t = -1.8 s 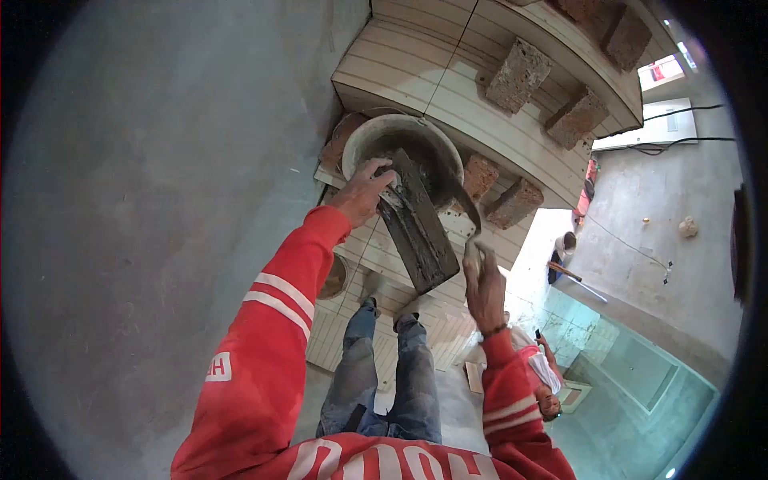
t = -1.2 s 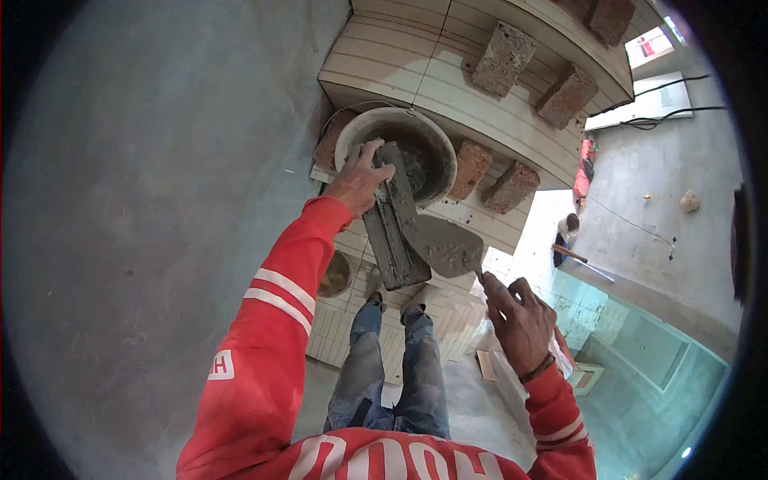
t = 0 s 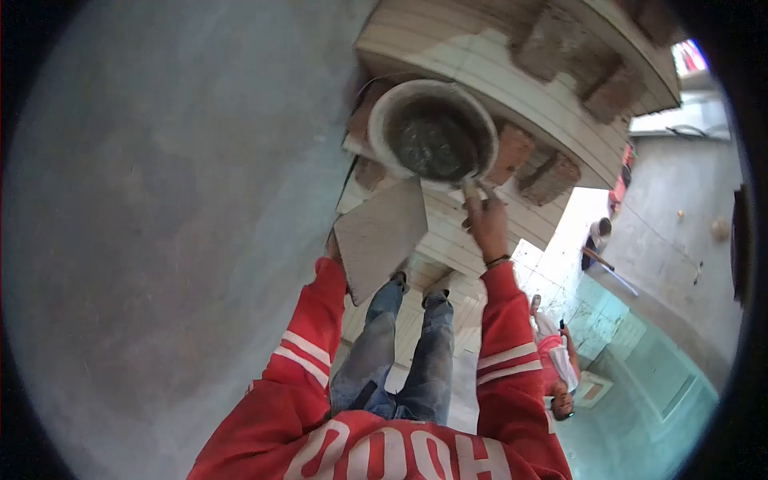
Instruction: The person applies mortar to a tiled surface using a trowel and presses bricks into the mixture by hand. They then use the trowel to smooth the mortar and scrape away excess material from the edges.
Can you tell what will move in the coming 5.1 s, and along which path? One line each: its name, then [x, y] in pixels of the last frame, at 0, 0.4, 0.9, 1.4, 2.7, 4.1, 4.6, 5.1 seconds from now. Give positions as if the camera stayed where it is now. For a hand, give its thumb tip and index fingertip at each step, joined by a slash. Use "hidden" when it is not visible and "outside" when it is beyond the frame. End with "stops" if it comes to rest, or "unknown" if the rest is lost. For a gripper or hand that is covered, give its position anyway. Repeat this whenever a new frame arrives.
rectangular steel finishing trowel: [379, 236] [349, 277] [364, 260] [356, 247] [352, 259] [505, 308] [649, 211] [660, 178]
left hand: [378, 226]/[381, 219] [355, 296]/[355, 295] [367, 262]/[364, 266] [359, 260]/[363, 262] [349, 294]/[347, 292] [544, 195]/[543, 186] [628, 167]/[632, 161] [627, 159]/[633, 148]
right hand: [468, 198]/[477, 186] [458, 278]/[459, 270] [390, 294]/[393, 286] [365, 259]/[367, 249] [359, 257]/[358, 265] [513, 321]/[512, 321] [646, 219]/[650, 219] [657, 182]/[660, 183]

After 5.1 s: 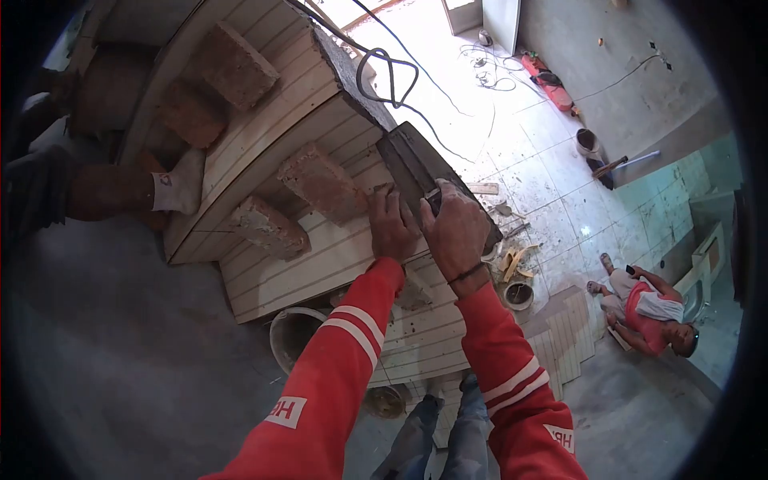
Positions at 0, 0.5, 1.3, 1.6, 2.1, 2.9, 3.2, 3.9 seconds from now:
rectangular steel finishing trowel: [432, 186] [413, 162] [432, 220] [408, 179] [412, 170] [400, 152] [403, 152] [387, 134]
right hand: [427, 204]/[444, 185] [418, 193]/[437, 164] [461, 225]/[455, 223] [432, 178]/[429, 181] [426, 163]/[426, 169] [416, 145]/[415, 153] [415, 141]/[416, 147] [400, 120]/[401, 126]

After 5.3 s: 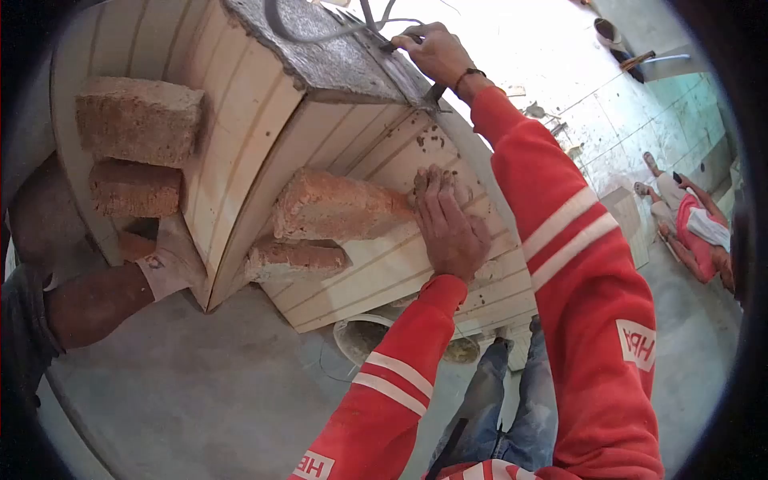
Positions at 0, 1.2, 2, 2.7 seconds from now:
rectangular steel finishing trowel: [390, 58] [413, 85] [395, 78] [365, 50]
right hand: [400, 43]/[403, 45] [417, 63]/[415, 60] [405, 54]/[406, 57] [373, 25]/[374, 31]

